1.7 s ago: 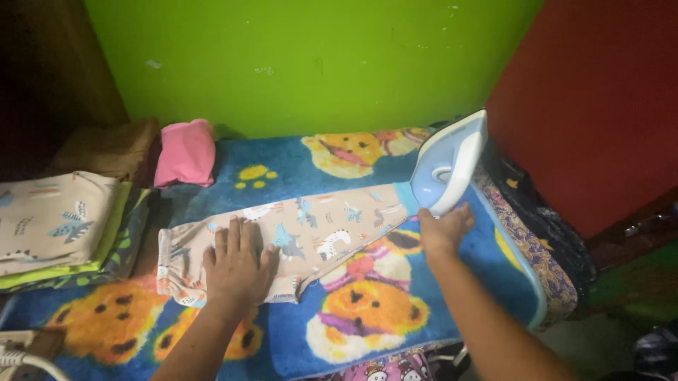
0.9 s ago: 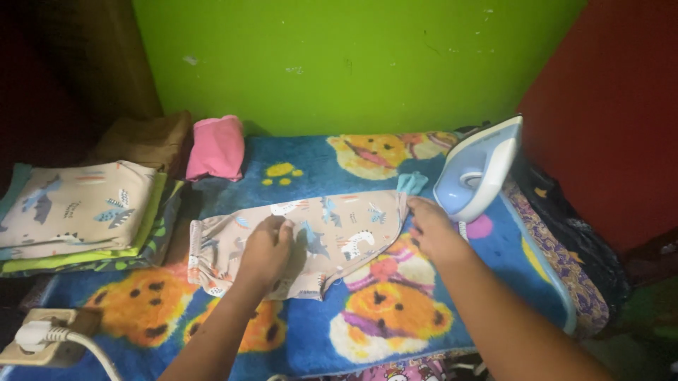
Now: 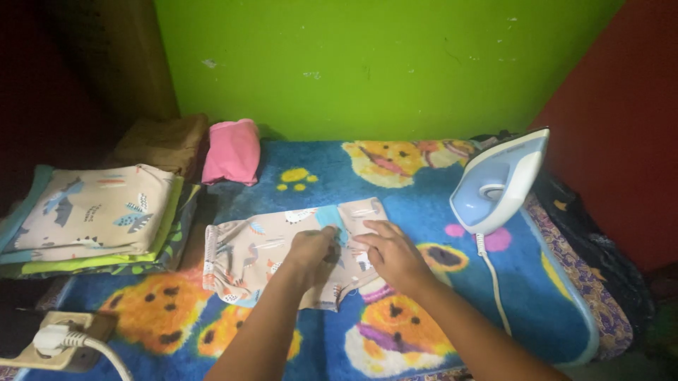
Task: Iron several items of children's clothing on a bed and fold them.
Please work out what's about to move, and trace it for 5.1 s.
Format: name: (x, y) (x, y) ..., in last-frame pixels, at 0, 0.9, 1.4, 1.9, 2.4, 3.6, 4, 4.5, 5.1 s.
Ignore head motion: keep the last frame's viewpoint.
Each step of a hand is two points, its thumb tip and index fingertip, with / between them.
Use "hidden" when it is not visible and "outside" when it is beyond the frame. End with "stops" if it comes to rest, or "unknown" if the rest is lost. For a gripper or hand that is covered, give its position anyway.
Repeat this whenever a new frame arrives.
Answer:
beige dinosaur-print pants with blue cuffs: (291, 250) (305, 252) (294, 252) (294, 252) (294, 252) (294, 252) (294, 252) (292, 253) (334, 245)
blue and white iron: (499, 184) (499, 184) (497, 173) (405, 240) (385, 251) (381, 220) (427, 215) stops
left hand: (333, 227)/(336, 240) (321, 242)/(307, 244) (316, 243)/(304, 245) (318, 246)/(307, 250) (314, 246)/(305, 253) (278, 249)/(262, 236) (263, 253)/(221, 227) (241, 249)/(230, 265) (315, 209)/(340, 217)
right hand: (371, 249)/(358, 238) (474, 231)/(496, 227) (474, 204)/(491, 192) (393, 217)/(379, 196) (370, 230)/(363, 206) (370, 195)/(374, 169) (419, 192)/(424, 166) (340, 248)/(339, 222) (341, 201)/(331, 204)

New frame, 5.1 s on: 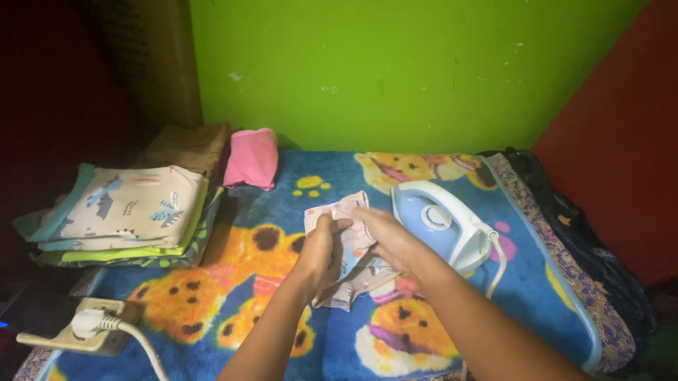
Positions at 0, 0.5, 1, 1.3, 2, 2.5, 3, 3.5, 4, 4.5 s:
beige dinosaur-print pants with blue cuffs: (347, 250) (350, 247) (351, 245) (334, 228) (327, 229) (326, 232) (331, 233) (315, 246) stops
blue and white iron: (439, 224) (439, 224) (439, 224) (439, 224) (439, 224) (439, 224) (439, 224) (431, 224) (396, 206) (335, 226)
left hand: (330, 216)/(353, 225) (348, 274)/(334, 237) (330, 250)/(328, 227) (313, 241)/(309, 212) (307, 247)/(309, 228) (318, 250)/(310, 228) (307, 250)/(303, 225) (300, 245)/(292, 222) (282, 239)/(278, 222) (265, 243)/(263, 224)
right hand: (354, 210)/(343, 213) (381, 233)/(372, 210) (366, 242)/(362, 228) (358, 241)/(354, 218) (346, 265)/(334, 246) (342, 271)/(335, 255) (343, 275)/(337, 267) (436, 214)/(443, 181) (398, 192)/(398, 158) (329, 211)/(326, 175)

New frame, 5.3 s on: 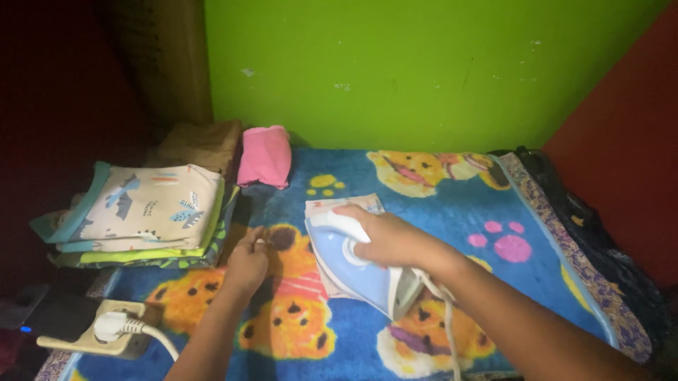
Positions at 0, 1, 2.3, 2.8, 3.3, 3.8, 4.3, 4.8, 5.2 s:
beige dinosaur-print pants with blue cuffs: (331, 254) (331, 254) (360, 236) (343, 184) (341, 234) (315, 249) (315, 249) (327, 242) (342, 241)
blue and white iron: (360, 257) (355, 223) (437, 230) (440, 230) (425, 221) (359, 237) (366, 227) (445, 235) (471, 179)
left hand: (262, 240)/(263, 228) (261, 244)/(263, 231) (343, 244)/(335, 238) (328, 207)/(332, 189) (331, 257)/(323, 238) (293, 247)/(289, 258) (279, 244)/(280, 258) (299, 241)/(298, 245) (328, 235)/(335, 240)
right hand: (356, 251)/(336, 209) (357, 205)/(358, 172) (438, 215)/(432, 180) (437, 217)/(440, 182) (426, 208)/(422, 173) (360, 225)/(345, 184) (369, 215)/(359, 176) (440, 212)/(452, 205) (485, 193)/(498, 175)

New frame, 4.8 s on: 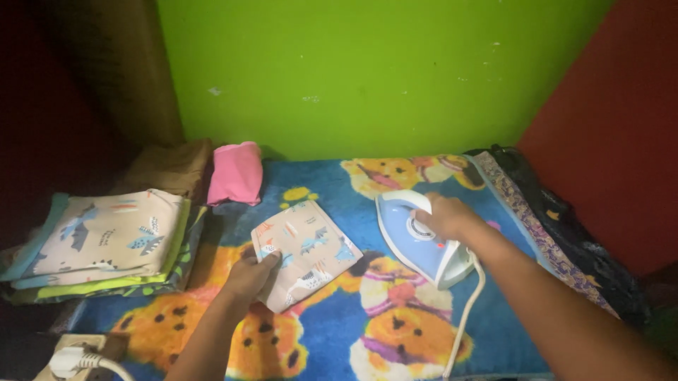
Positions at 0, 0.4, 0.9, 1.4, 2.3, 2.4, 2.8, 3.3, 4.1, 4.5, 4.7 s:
beige dinosaur-print pants with blue cuffs: (303, 252) (317, 250) (316, 248) (341, 235) (288, 187) (258, 174) (175, 150) (174, 171) (171, 175) stops
blue and white iron: (422, 236) (443, 179) (470, 199) (468, 204) stops
left hand: (276, 254)/(277, 257) (304, 245)/(312, 249) (294, 238)/(312, 241) (315, 215)/(335, 217) (253, 194)/(269, 199) (226, 173)/(235, 180) (135, 145)/(111, 131) (139, 178)/(131, 161) (148, 136)/(112, 110) (322, 121)/(273, 57) (435, 149)/(391, 74)
right hand: (414, 214)/(427, 206) (456, 192)/(468, 173) (459, 234)/(488, 220) (411, 256)/(405, 212) (322, 176)/(311, 161) (294, 169)/(288, 151) (212, 155)/(221, 121) (194, 181)/(207, 153) (216, 141)/(216, 116) (378, 115)/(400, 72) (502, 141)/(537, 91)

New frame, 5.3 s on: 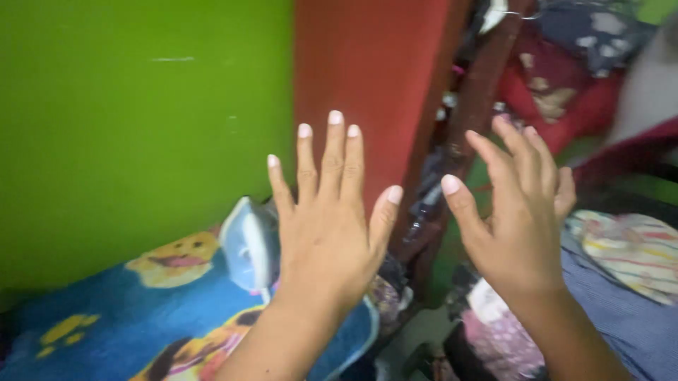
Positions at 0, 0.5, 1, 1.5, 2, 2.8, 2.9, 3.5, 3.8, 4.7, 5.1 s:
blue and white iron: (250, 248) (250, 248) (250, 248) (250, 248) (250, 248) (250, 248) (250, 248) (272, 215) stops
colorful striped ruffled garment: (627, 252) (627, 252) (657, 204) outside (431, 219) (202, 324) (206, 326) (221, 337) (221, 336) (205, 351) (203, 340)
small white patterned garment: hidden hidden hidden hidden hidden hidden hidden (168, 288) (168, 288) (191, 291) (243, 248)
left hand: (394, 193)/(347, 128) (560, 221)/(532, 156) (570, 211)/(551, 148) (515, 205)/(493, 152) (401, 213)/(372, 156) (197, 307)/(157, 271) (204, 306)/(164, 273) (231, 302)/(210, 288) (227, 305)/(209, 293) (180, 339)/(171, 320) (178, 310)/(171, 298)
right hand: (447, 186)/(474, 138) (591, 210)/(621, 179) (610, 224)/(672, 196) outside (449, 147)/(449, 137) (238, 244)/(234, 234) (261, 233)/(259, 220) (289, 198)/(300, 196) (293, 200)/(323, 193) (218, 307)/(219, 276) (272, 242)/(277, 226)

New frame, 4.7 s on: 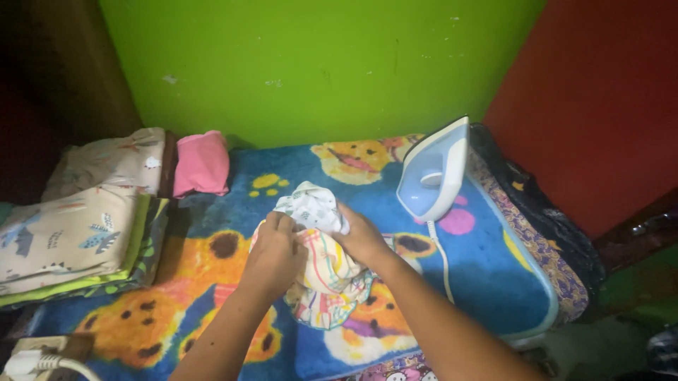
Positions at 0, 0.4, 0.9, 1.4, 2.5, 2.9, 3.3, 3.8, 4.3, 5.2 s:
colorful striped ruffled garment: (322, 271) (330, 263) (344, 259) (328, 265) (331, 161) (332, 206) (335, 214) (329, 204) (311, 223) (303, 210)
small white patterned garment: (314, 207) (383, 190) (477, 215) (494, 212) stops
left hand: (298, 248)/(295, 227) (309, 222)/(308, 209) (351, 210)/(342, 201) (311, 244)/(283, 245) (254, 130)/(250, 133) (300, 220)/(298, 221) (314, 218)/(313, 216) (278, 184)/(287, 193) (251, 223)/(252, 236) (215, 194)/(237, 202)
right hand: (329, 232)/(337, 203) (411, 195)/(420, 182) (501, 210)/(512, 192) (375, 236)/(380, 218) (387, 132)/(390, 118) (374, 198)/(373, 206) (376, 242)/(381, 226) (377, 199)/(379, 196) (385, 212)/(384, 213) (382, 189)/(377, 192)

